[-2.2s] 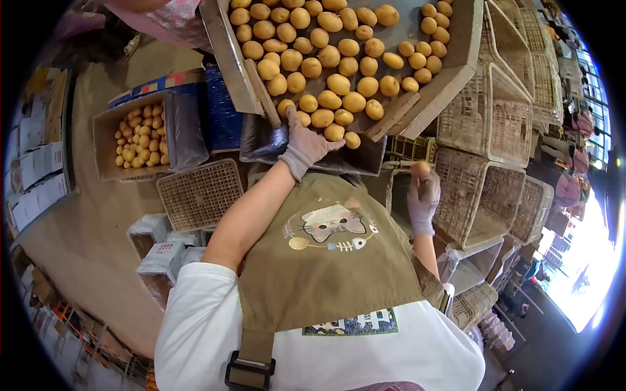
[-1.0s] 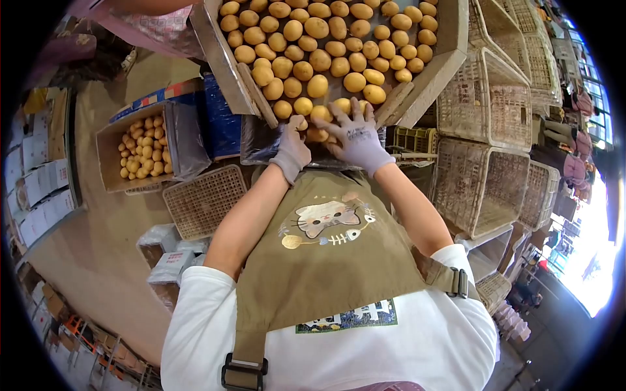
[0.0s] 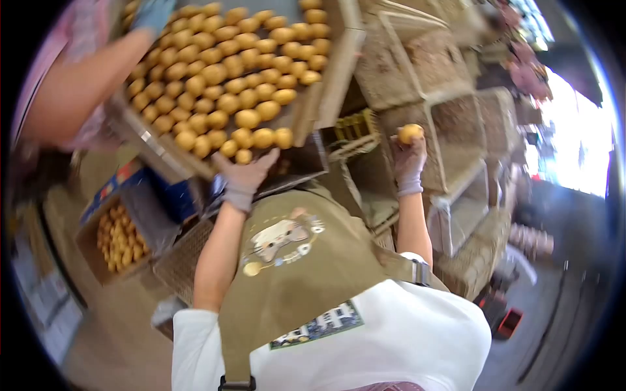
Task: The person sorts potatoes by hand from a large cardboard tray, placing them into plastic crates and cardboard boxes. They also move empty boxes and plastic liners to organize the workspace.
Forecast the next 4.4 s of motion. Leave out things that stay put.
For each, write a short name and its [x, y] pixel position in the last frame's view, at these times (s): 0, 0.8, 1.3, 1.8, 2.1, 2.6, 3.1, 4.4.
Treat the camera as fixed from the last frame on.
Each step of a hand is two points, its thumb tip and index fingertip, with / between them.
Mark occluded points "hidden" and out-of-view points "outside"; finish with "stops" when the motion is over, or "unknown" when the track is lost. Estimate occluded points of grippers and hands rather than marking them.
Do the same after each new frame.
small yellow potato: hidden hidden [236, 104] [236, 104] [240, 109] [400, 44] hidden hidden
left hand: [213, 147]/[246, 129] [219, 158]/[232, 151] [212, 157]/[235, 145] [226, 155]/[238, 144] [219, 147]/[245, 137] [209, 154]/[240, 136] [201, 157]/[234, 137] [217, 153]/[232, 148]
right hand: [417, 137]/[411, 129] [245, 124]/[234, 112] [277, 162]/[261, 141] [269, 155]/[260, 135] [256, 114]/[253, 105] [360, 61]/[364, 49] [301, 88]/[297, 72] [255, 123]/[262, 113]

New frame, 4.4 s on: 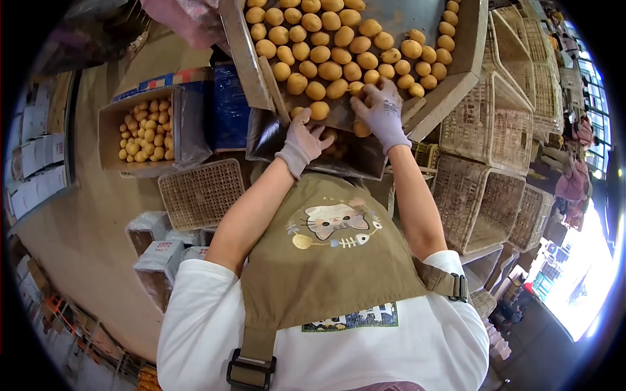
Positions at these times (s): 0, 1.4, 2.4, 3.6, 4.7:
left hand: [303, 105]/[315, 109] [295, 102]/[327, 101] [291, 105]/[320, 112] [301, 103]/[330, 101] [301, 105]/[332, 103]
right hand: [357, 101]/[365, 95] [446, 206]/[457, 198] [377, 78]/[374, 71] [381, 83]/[383, 69] [348, 66]/[353, 52]

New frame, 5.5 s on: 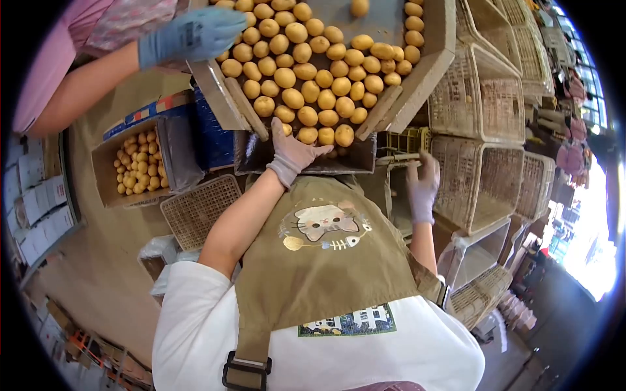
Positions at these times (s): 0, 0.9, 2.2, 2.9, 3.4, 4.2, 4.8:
large lumpy potato: [382, 51] [401, 81] hidden hidden hidden hidden hidden
left hand: [273, 114]/[307, 109] [273, 113]/[310, 106] [274, 112]/[309, 103] [271, 115]/[305, 108] [266, 118]/[300, 106] [273, 114]/[304, 111] [292, 121]/[300, 120]
right hand: [415, 162]/[422, 151] [419, 79]/[396, 70] [403, 66]/[403, 59] [421, 163]/[425, 150] [320, 55]/[318, 44] [345, 104]/[353, 81] [278, 113]/[269, 98]

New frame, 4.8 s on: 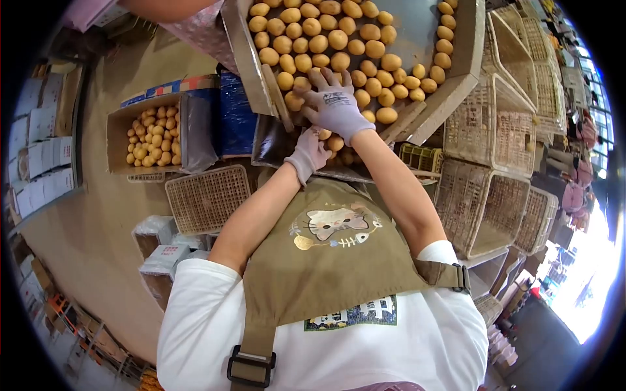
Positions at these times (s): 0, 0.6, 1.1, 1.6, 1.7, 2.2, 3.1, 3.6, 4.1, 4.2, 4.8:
round yellow potato: hidden hidden hidden hidden hidden hidden [365, 58] [384, 88] [388, 91] [392, 91] hidden
left hand: [318, 119]/[324, 119] [296, 107]/[324, 113] [304, 106]/[334, 109] [310, 106]/[337, 109] [309, 106]/[338, 108] [303, 108]/[332, 109] [306, 110]/[331, 110] stops
right hand: [308, 106]/[301, 91] [355, 126]/[358, 106] [341, 82]/[344, 71] [419, 101]/[418, 86] [395, 99]/[391, 87] [392, 105]/[385, 90] [354, 66]/[363, 52] [397, 83]/[383, 78] [398, 93]/[394, 77] [398, 96]/[398, 78] [396, 106]/[401, 85]

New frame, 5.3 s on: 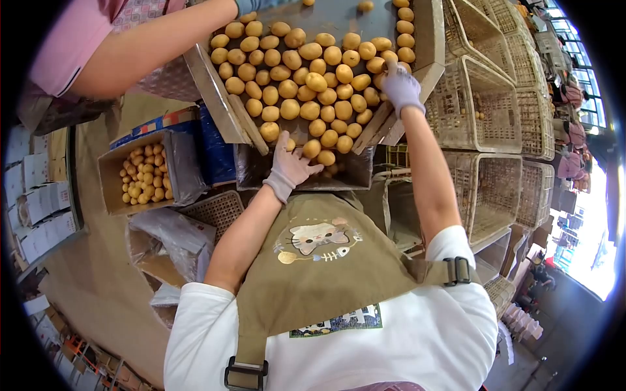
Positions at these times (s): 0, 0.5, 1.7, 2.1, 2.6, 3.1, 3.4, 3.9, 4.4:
blemished brownish potato: hidden hidden [361, 38] [355, 35] [406, 194] hidden hidden hidden hidden
large yellow potato: hidden hidden hidden hidden [363, 72] [363, 72] [361, 74] [369, 80] [492, 248]
right hand: [383, 74]/[386, 68] [370, 75]/[381, 50] [331, 109]/[330, 83] [349, 41]/[349, 33] [404, 199]/[412, 187] [327, 125]/[332, 106] [354, 84]/[356, 71] [374, 91]/[373, 71] [492, 241]/[489, 235]

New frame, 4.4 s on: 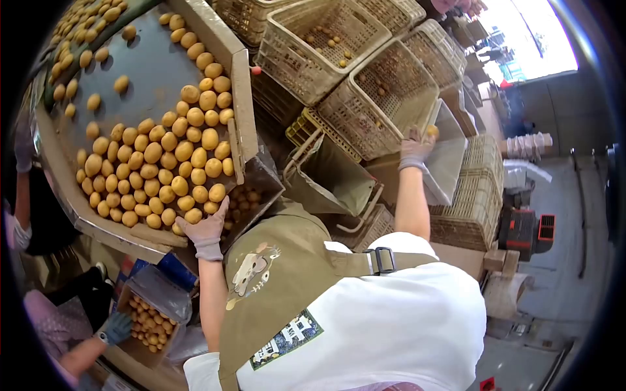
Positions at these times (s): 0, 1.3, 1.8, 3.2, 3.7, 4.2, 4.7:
left hand: [174, 214]/[201, 193] [170, 226]/[192, 208] [168, 227]/[190, 204] [172, 227]/[187, 207] [179, 219]/[193, 210] [175, 229]/[197, 204] [174, 223]/[195, 193]
right hand: [425, 128]/[417, 127] [195, 155]/[189, 145] [202, 99]/[187, 88] [211, 206]/[195, 190] [194, 156]/[189, 143] [198, 161]/[189, 150] [190, 170]/[189, 158]

